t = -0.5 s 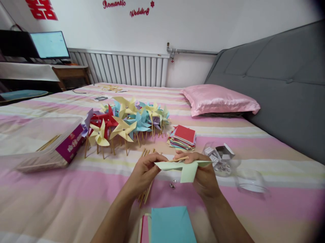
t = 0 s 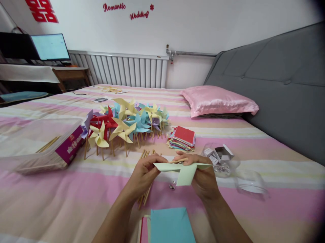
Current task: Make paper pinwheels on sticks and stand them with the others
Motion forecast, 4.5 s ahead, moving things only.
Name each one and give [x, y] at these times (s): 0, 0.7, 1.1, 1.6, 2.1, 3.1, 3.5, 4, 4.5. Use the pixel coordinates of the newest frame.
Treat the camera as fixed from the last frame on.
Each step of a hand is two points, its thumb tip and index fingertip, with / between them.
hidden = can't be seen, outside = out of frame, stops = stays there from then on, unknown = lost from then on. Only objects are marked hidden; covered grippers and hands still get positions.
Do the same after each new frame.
light green paper pinwheel on a stick: [184, 169] [185, 171] [186, 172] [189, 175] [188, 156] [174, 141] [161, 134] [154, 144] [127, 174]
left hand: [167, 165]/[169, 166] [168, 165]/[170, 168] [168, 166]/[171, 169] [170, 168]/[173, 171] [173, 166]/[174, 168] [168, 162]/[169, 165] [162, 157]/[163, 157] [150, 170]/[153, 166] [122, 210]/[130, 200]
right hand: [184, 167]/[184, 165] [184, 166]/[187, 167] [185, 167]/[187, 166] [183, 167]/[189, 167] [187, 156]/[189, 153] [186, 150]/[184, 154] [181, 150]/[180, 152] [186, 172]/[185, 172] [196, 215]/[193, 211]

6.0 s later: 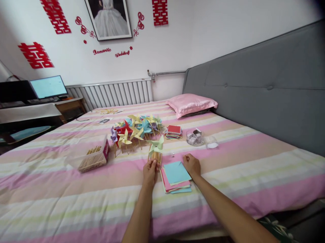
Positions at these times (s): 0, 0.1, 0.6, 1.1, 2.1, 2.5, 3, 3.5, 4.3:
light green paper pinwheel on a stick: [156, 146] [157, 145] [143, 146] [146, 150] [145, 150] [146, 150] stops
left hand: [157, 160]/[158, 160] [157, 159]/[158, 160] [147, 161]/[148, 160] [145, 165]/[148, 163] [145, 166]/[148, 165] [146, 166]/[148, 165] [148, 166]/[150, 166] [149, 166]/[151, 166] [151, 167]/[152, 167]
right hand: [185, 156]/[184, 159] [184, 155]/[184, 158] [183, 154]/[184, 158] [155, 136]/[154, 139] [151, 149]/[153, 146] [159, 139]/[160, 139] [161, 156]/[160, 158] [154, 165]/[152, 164] [155, 163]/[152, 159]

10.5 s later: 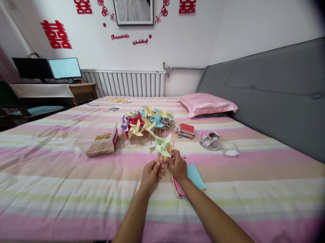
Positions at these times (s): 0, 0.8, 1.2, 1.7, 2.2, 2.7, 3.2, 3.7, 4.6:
left hand: [161, 162]/[163, 163] [162, 162]/[163, 163] [162, 162]/[163, 164] [164, 163]/[163, 164] [164, 164]/[164, 164] [164, 163]/[163, 163] [163, 163]/[163, 163] [163, 164]/[164, 164] [162, 166]/[157, 153]
right hand: [171, 156]/[171, 152] [171, 156]/[171, 152] [171, 157]/[172, 150] [170, 156]/[169, 152] [172, 156]/[169, 155] [168, 157]/[169, 154] [164, 159]/[162, 161] [160, 160]/[158, 161] [160, 166]/[157, 168]

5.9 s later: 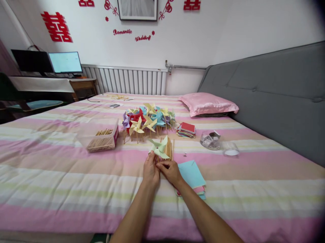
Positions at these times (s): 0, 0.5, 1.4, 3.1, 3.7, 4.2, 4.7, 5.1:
light green paper pinwheel on a stick: [159, 148] [160, 148] [163, 147] [159, 148] [158, 148] [155, 151] stops
left hand: [154, 150]/[155, 153] [155, 151]/[156, 153] [155, 156]/[152, 157] [159, 161]/[157, 163] [154, 158]/[152, 160] [156, 153]/[155, 155] [154, 152]/[153, 152] [154, 152]/[153, 152]
right hand: [158, 164]/[155, 165] [158, 164]/[156, 166] [160, 162]/[158, 168] [159, 164]/[161, 171] [159, 164]/[157, 169] [157, 168]/[155, 171] stops

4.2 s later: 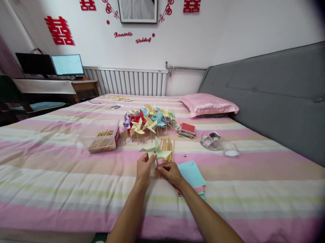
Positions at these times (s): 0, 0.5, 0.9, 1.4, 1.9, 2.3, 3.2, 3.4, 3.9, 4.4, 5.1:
left hand: [156, 153]/[156, 155] [155, 152]/[153, 153] [155, 152]/[153, 152] [155, 152]/[153, 155] [155, 152]/[154, 153] [153, 151]/[151, 151] [148, 151]/[145, 151] [149, 151]/[145, 149] [150, 152]/[145, 146] [142, 155]/[144, 168] [153, 160]/[150, 171]

